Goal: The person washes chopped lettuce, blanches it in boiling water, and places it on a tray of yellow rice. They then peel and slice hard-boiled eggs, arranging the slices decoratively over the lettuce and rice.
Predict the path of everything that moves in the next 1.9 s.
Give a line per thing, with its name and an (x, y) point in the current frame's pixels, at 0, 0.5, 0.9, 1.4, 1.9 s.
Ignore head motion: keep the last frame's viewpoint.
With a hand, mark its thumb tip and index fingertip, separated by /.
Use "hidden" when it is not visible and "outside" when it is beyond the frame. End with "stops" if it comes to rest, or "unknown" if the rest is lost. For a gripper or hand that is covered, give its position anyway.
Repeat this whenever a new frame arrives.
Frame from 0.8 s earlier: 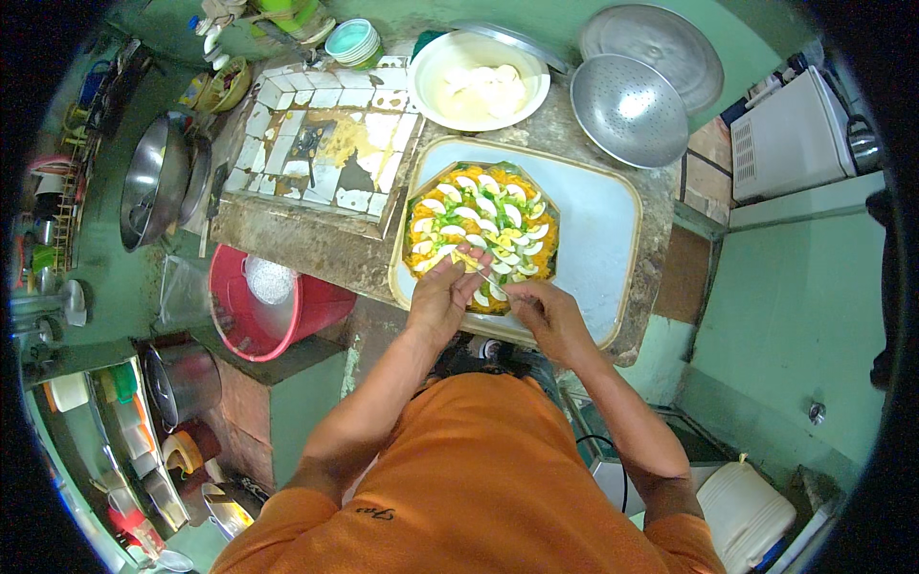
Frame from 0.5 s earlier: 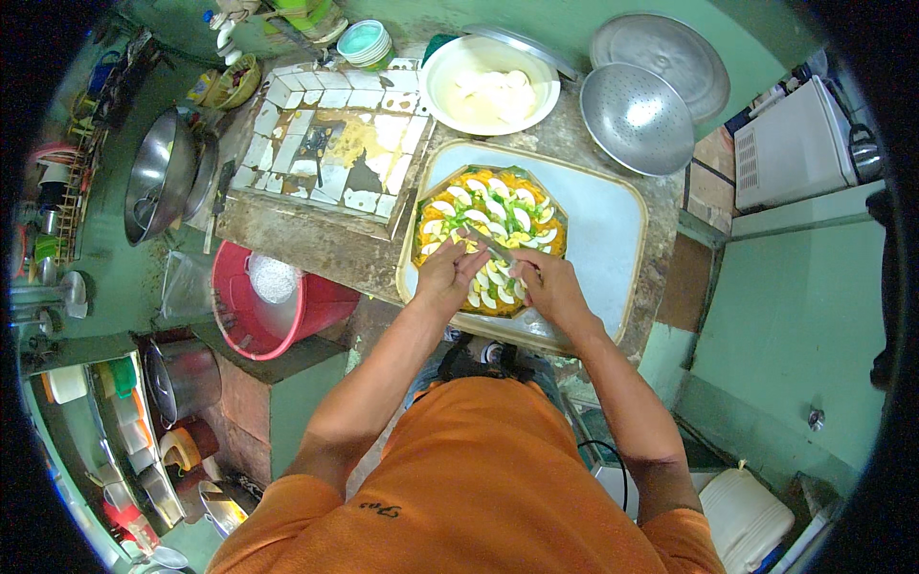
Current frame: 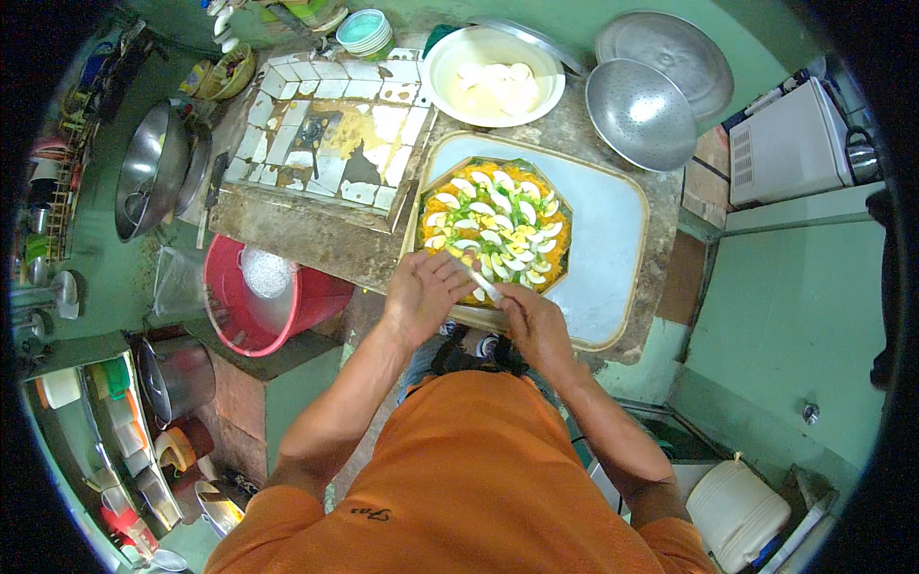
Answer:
small knife: (485, 286) (586, 229) (643, 135) (652, 143) (652, 143)
left hand: (427, 252)/(458, 251) (361, 257)/(373, 245) (383, 292)/(394, 281) (389, 207)/(410, 217) (420, 185)/(428, 209)
right hand: (507, 303)/(502, 289) (600, 253)/(598, 238) (653, 144)/(651, 136) (592, 224)/(582, 228) (570, 223)/(558, 231)

